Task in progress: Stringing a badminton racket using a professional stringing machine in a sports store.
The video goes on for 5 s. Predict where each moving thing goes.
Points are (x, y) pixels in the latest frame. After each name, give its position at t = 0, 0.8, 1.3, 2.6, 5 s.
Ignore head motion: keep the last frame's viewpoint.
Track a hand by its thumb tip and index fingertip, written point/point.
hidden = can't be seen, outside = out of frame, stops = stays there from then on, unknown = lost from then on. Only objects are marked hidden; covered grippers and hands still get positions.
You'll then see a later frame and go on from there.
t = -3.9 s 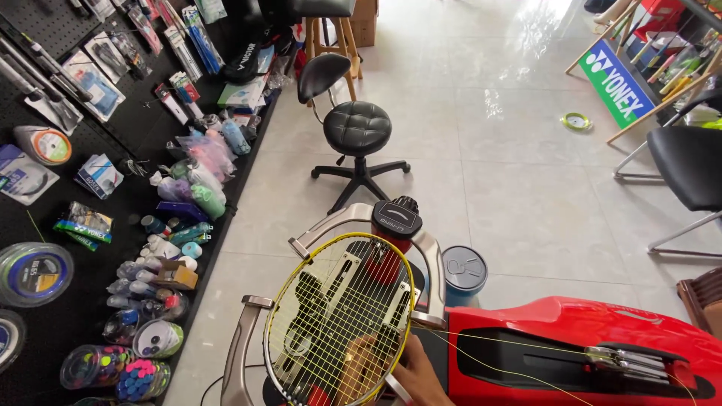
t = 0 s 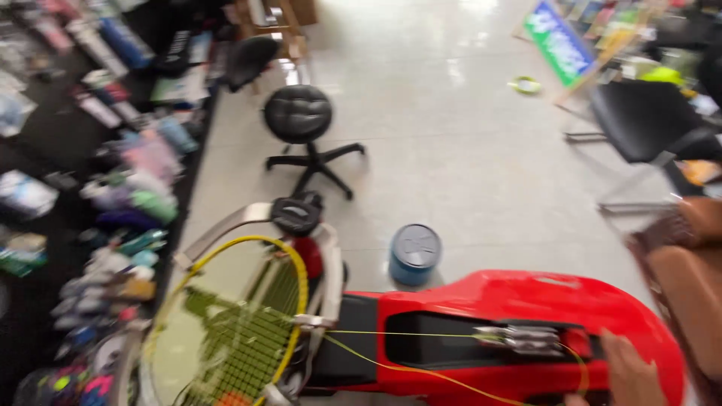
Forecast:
yellow badminton racket with orange grip: (223, 327) (223, 327) (233, 329) (181, 353) (221, 350)
silver racket mounting turntable: (231, 333) (231, 333) (244, 338) (194, 369) (230, 363)
yellow racket string: (417, 335) (417, 335) hidden (353, 308) (319, 389)

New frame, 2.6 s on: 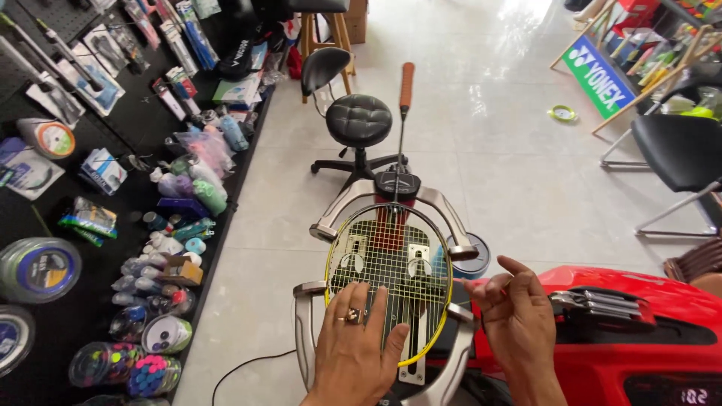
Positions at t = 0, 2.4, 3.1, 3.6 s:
yellow badminton racket with orange grip: (389, 276) (404, 275) (397, 276) (394, 279)
yellow racket string: (465, 283) (432, 345) (475, 311) (454, 330)
left hand: (403, 325)/(379, 290) (388, 323)/(369, 324) (388, 327)/(372, 331) (378, 327)/(365, 332)
right hand: (527, 274)/(503, 260) (527, 331)/(485, 324) (622, 348)/(627, 346) (568, 363)/(532, 341)

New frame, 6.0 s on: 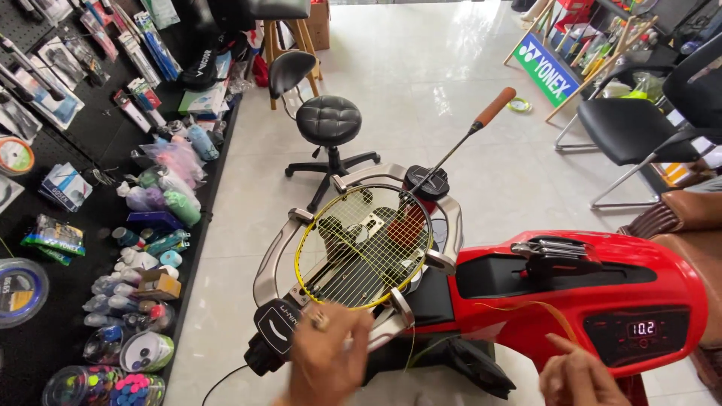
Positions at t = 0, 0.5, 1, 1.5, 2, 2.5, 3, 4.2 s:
silver racket mounting turntable: (359, 259) (359, 259) (359, 259) (359, 259) (370, 252) (374, 252) (370, 253) (356, 255)
yellow racket string: (412, 327) (402, 337) (426, 350) (432, 355) (417, 319) (407, 316) (423, 356) (449, 370)
left hand: (370, 318)/(368, 316) (418, 359)/(435, 357) (423, 361)/(438, 350) (450, 351)/(445, 344) (393, 337)/(372, 316) (388, 337)/(375, 318) (390, 329)/(386, 321) (404, 351)/(406, 341)

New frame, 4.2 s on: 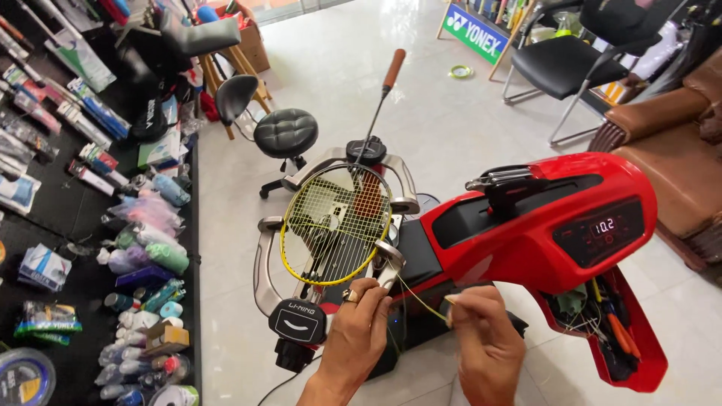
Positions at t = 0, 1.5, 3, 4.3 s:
yellow racket string: (426, 304) (384, 236) stops
left hand: (386, 302)/(386, 293) (385, 325)/(380, 299) (360, 269)/(364, 245) (384, 263)/(377, 231)
right hand: (452, 307)/(451, 302) (398, 244)/(401, 239) (390, 245)/(393, 238) (392, 248)/(395, 241)

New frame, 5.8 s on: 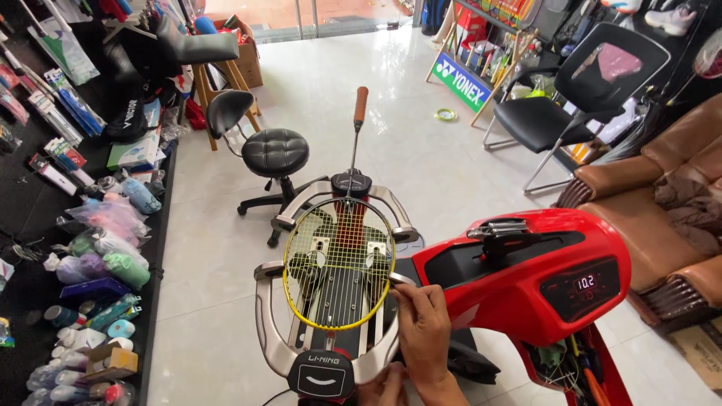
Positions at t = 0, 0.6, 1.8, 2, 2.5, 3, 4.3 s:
yellow racket string: (391, 290) (390, 292) (385, 293) (382, 290) (372, 288) (367, 288) (364, 279)
left hand: (403, 387)/(401, 376) (369, 308)/(384, 289) (365, 307)/(387, 292) (365, 308)/(392, 296) (368, 314)/(390, 298) (366, 318)/(382, 294) (366, 317)/(374, 290)
right hand: (395, 294)/(400, 286) (395, 299)/(399, 290) (390, 301)/(399, 294) (390, 310)/(390, 288) (388, 319)/(376, 280) (388, 322)/(367, 285) (387, 321)/(363, 283)

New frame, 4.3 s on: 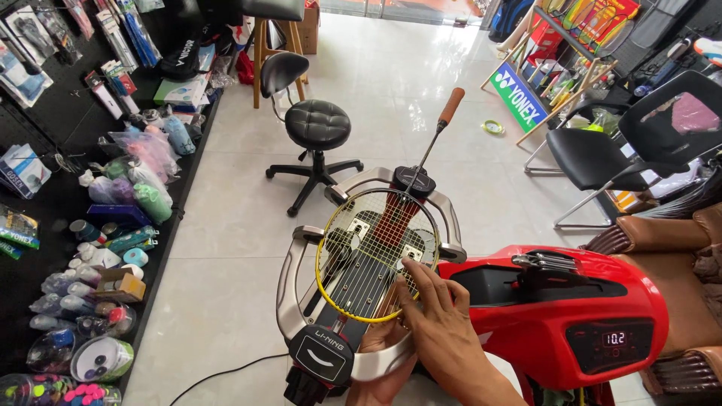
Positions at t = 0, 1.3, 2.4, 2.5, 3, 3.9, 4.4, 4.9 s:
yellow racket string: (399, 274) (398, 270) (389, 263) (388, 263) (384, 260) (378, 262) (373, 260) (367, 258)
left hand: (391, 311)/(403, 287) (401, 314)/(405, 285) (410, 318)/(386, 273) (411, 319)/(385, 272) (417, 315)/(381, 274) (391, 305)/(381, 270) (382, 295)/(400, 266) (390, 301)/(372, 261)
right hand: (416, 321)/(401, 278) (413, 313)/(398, 273) (411, 304)/(386, 267) (410, 303)/(385, 267) (404, 299)/(382, 262) (405, 300)/(370, 263) (410, 298)/(368, 260) (412, 297)/(362, 258)

